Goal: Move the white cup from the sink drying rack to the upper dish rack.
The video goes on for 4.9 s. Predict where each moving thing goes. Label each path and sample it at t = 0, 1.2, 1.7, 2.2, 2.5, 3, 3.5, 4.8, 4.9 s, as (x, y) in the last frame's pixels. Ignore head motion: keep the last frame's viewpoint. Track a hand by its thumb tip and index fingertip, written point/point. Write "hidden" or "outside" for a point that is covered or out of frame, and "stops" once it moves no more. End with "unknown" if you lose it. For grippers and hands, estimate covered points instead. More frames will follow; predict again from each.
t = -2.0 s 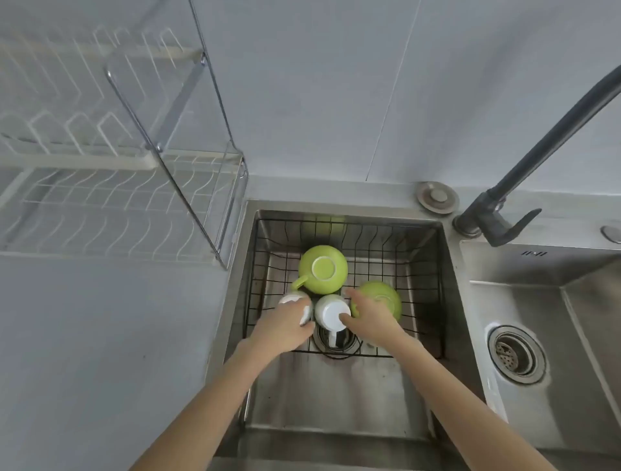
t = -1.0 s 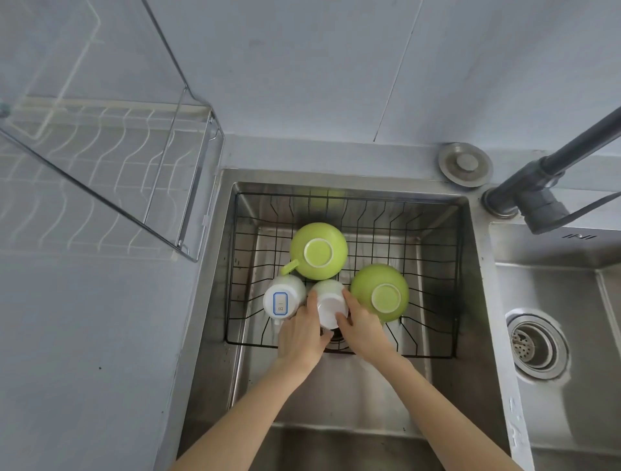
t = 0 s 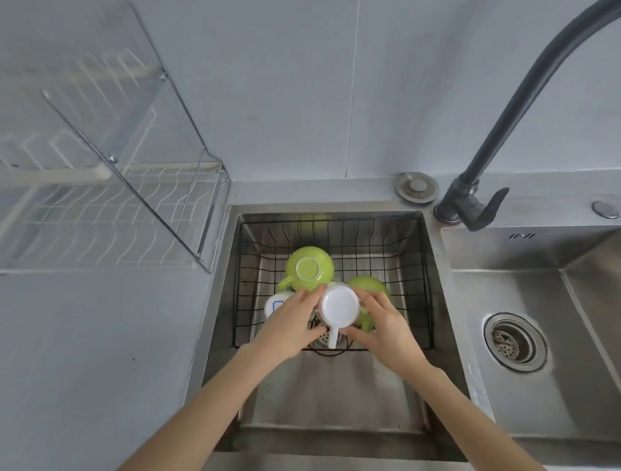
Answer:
plain white mug: (339, 306) outside outside (7, 80) (57, 115) (57, 117) (67, 130) stops
left hand: (328, 323)/(329, 280) outside outside (2, 89)/(16, 61) (51, 122)/(62, 102) (41, 121)/(53, 74) outside (263, 312)/(261, 261) (264, 316)/(265, 269)
right hand: (340, 329)/(345, 286) outside/(18, 203) outside (6, 91)/(24, 26) (56, 123)/(72, 70) (54, 107)/(68, 65) (19, 79)/outside (304, 308)/(304, 256) (302, 310)/(302, 263)

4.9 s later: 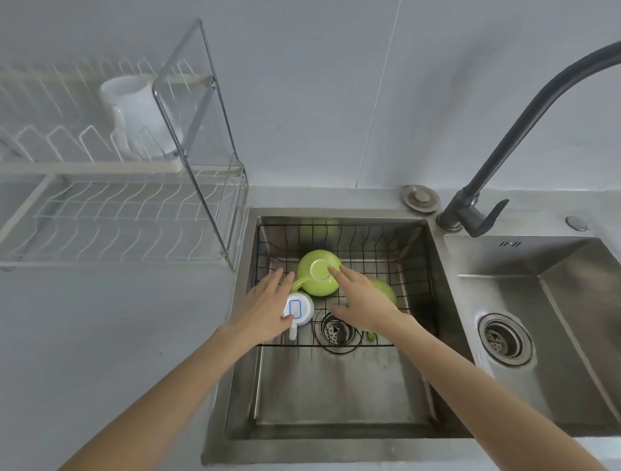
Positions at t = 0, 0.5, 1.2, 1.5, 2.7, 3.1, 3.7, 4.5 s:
white mug with blue label: (298, 309) (299, 310) (299, 314) (301, 308) (174, 285) (58, 256) outside (14, 108)
left hand: (293, 311)/(292, 267) (290, 323)/(290, 289) (291, 317)/(293, 289) (296, 317)/(299, 281) (128, 337)/(133, 263) outside outside outside
right hand: (329, 306)/(327, 263) (320, 315)/(309, 288) (307, 317)/(305, 290) (310, 316)/(307, 281) (154, 330)/(163, 249) outside/(20, 211) outside outside/(2, 65)

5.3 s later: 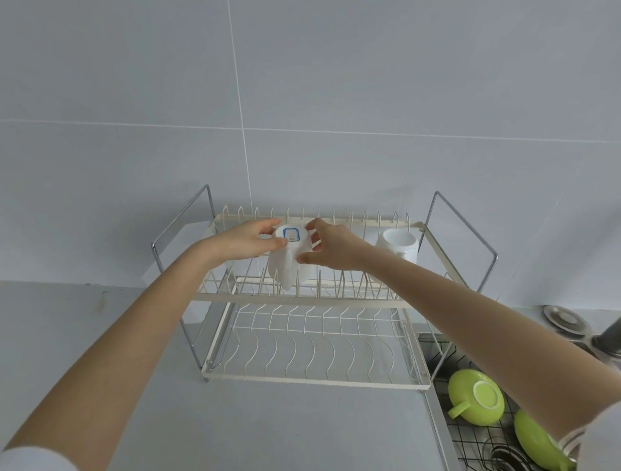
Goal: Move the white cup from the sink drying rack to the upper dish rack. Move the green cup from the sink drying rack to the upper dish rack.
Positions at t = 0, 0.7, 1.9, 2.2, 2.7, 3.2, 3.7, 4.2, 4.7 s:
green cup with handle: (541, 439) (541, 439) (541, 439) (541, 439) (541, 439) (539, 435) (525, 442) (528, 443) (547, 432)
left hand: (288, 238)/(285, 217) (350, 239)/(343, 188) (618, 319)/(588, 259) outside/(587, 291) (596, 394)/(558, 347) (567, 422)/(529, 392) (556, 438)/(519, 419) (557, 436)/(522, 418) (588, 452)/(539, 407)
right hand: (295, 259)/(307, 230) (390, 261)/(387, 209) outside/(615, 276) outside/(615, 303) (607, 408)/(587, 363) (577, 433)/(563, 405) (563, 432)/(552, 406) (562, 427)/(554, 403) (587, 414)/(575, 390)

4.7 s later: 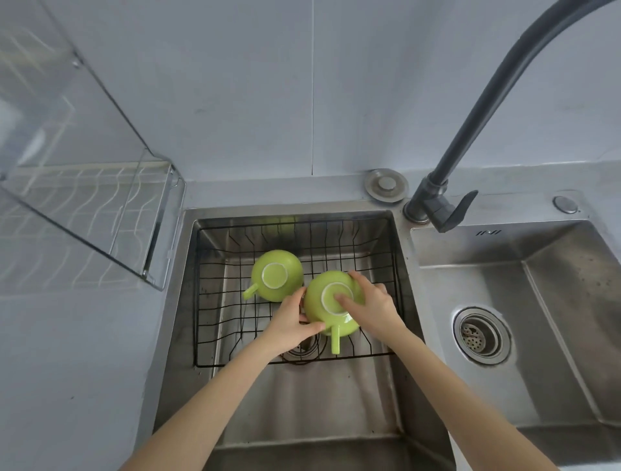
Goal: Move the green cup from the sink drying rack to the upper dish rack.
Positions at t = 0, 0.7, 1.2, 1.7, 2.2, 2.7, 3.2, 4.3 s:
green cup with handle: (334, 303) (296, 280) (160, 305) (29, 330) (29, 280) (84, 240) (94, 239) (94, 237)
left hand: (326, 327)/(310, 286) (291, 330)/(261, 254) (134, 373)/(101, 283) outside outside (52, 260)/(52, 214) (61, 254)/(64, 213) (26, 358)/(37, 304)
right hand: (335, 293)/(349, 266) (275, 319)/(326, 227) (106, 365)/(174, 247) outside/(31, 269) outside/(34, 230) (40, 251)/(89, 213) (51, 246)/(102, 211) (64, 365)/(98, 301)

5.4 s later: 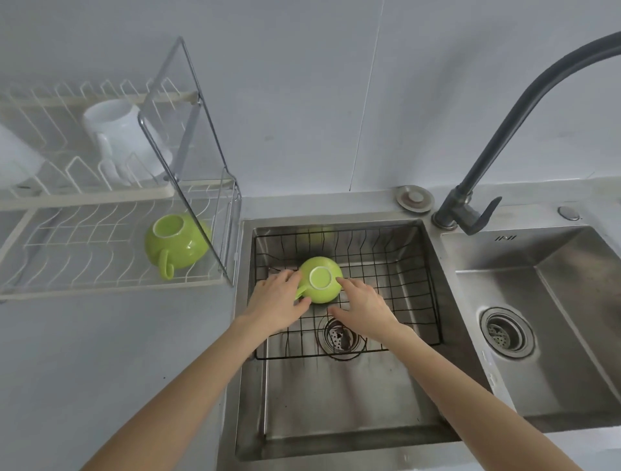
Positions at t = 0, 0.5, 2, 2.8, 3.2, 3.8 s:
green cup with handle: (319, 280) (321, 277) (321, 274) (329, 265) (295, 289) (194, 311)
left hand: (312, 294)/(303, 267) (320, 274)/(307, 257) (316, 270)/(308, 253) (334, 275)/(312, 243) (278, 334)/(266, 267) (159, 335)/(149, 288)
right hand: (328, 304)/(338, 274) (332, 289)/(344, 277) (332, 268)/(344, 265) (341, 257)/(355, 242) (304, 277)/(322, 254) (186, 304)/(223, 276)

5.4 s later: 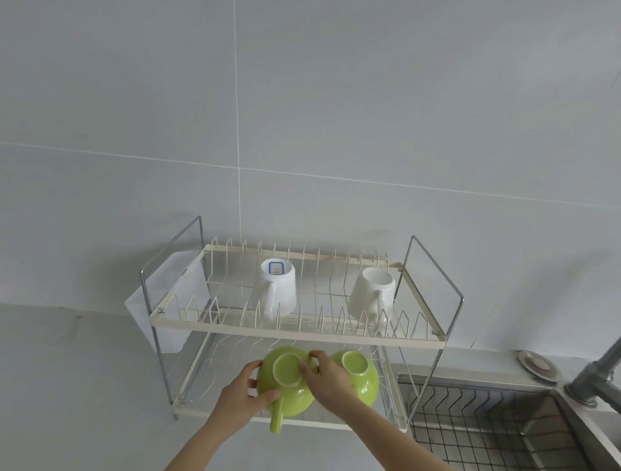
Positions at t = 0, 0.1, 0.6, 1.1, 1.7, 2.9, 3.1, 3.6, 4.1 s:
green cup with handle: (286, 381) (283, 375) (280, 368) (280, 367) (312, 377) stops
left hand: (280, 392)/(265, 360) (277, 384)/(262, 356) (276, 365)/(264, 348) (275, 363)/(262, 348) (283, 374)/(270, 338) (315, 386)/(300, 350) (314, 386)/(301, 350) (316, 391)/(308, 351) (323, 405)/(320, 370)

